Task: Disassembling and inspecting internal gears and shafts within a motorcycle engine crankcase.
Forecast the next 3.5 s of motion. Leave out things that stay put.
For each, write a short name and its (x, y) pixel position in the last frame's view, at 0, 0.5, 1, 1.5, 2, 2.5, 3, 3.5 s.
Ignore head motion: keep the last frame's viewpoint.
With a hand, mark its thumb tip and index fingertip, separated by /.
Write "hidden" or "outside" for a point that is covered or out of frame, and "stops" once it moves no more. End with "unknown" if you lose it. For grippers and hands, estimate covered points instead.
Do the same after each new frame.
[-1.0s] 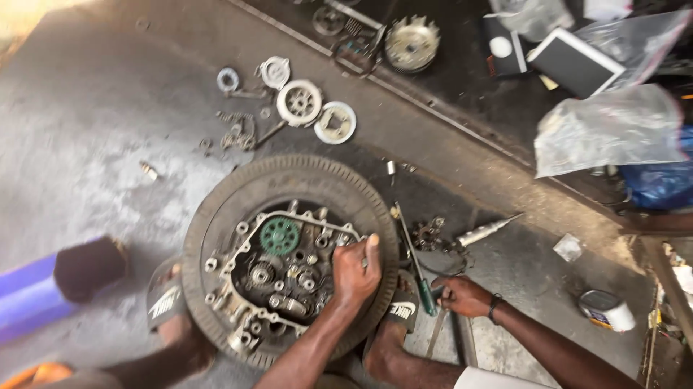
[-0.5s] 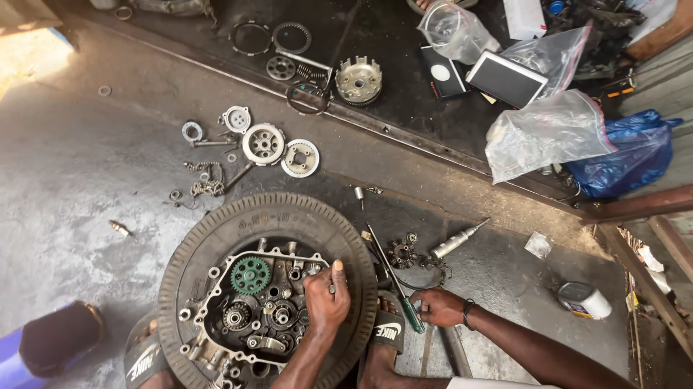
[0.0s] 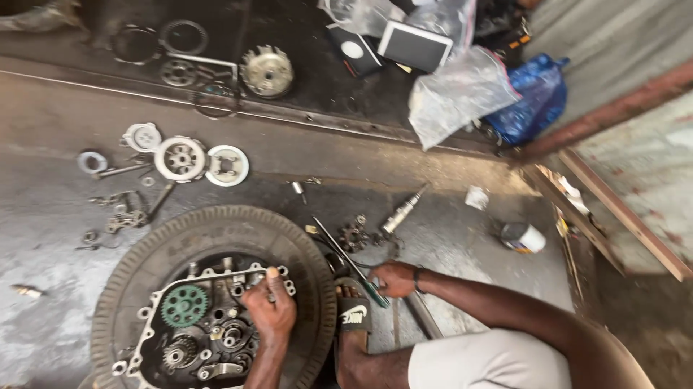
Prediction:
small thin metal rod: (271, 295) (263, 299) (266, 284) (289, 274) (295, 270) (294, 267) (294, 279) hidden
left hand: (273, 270)/(280, 290) (266, 272)/(274, 297) (266, 261)/(274, 277) (285, 251)/(298, 270) (290, 248)/(300, 269) (295, 251)/(293, 257) (294, 261)/(290, 262) (339, 321)/(313, 303)
right hand: (381, 294)/(372, 280) (377, 294)/(368, 282) (373, 283)/(367, 273) (384, 278)/(374, 274) (382, 278)/(384, 274) (382, 272)/(382, 268) (386, 272)/(389, 265) (370, 268)/(364, 258)

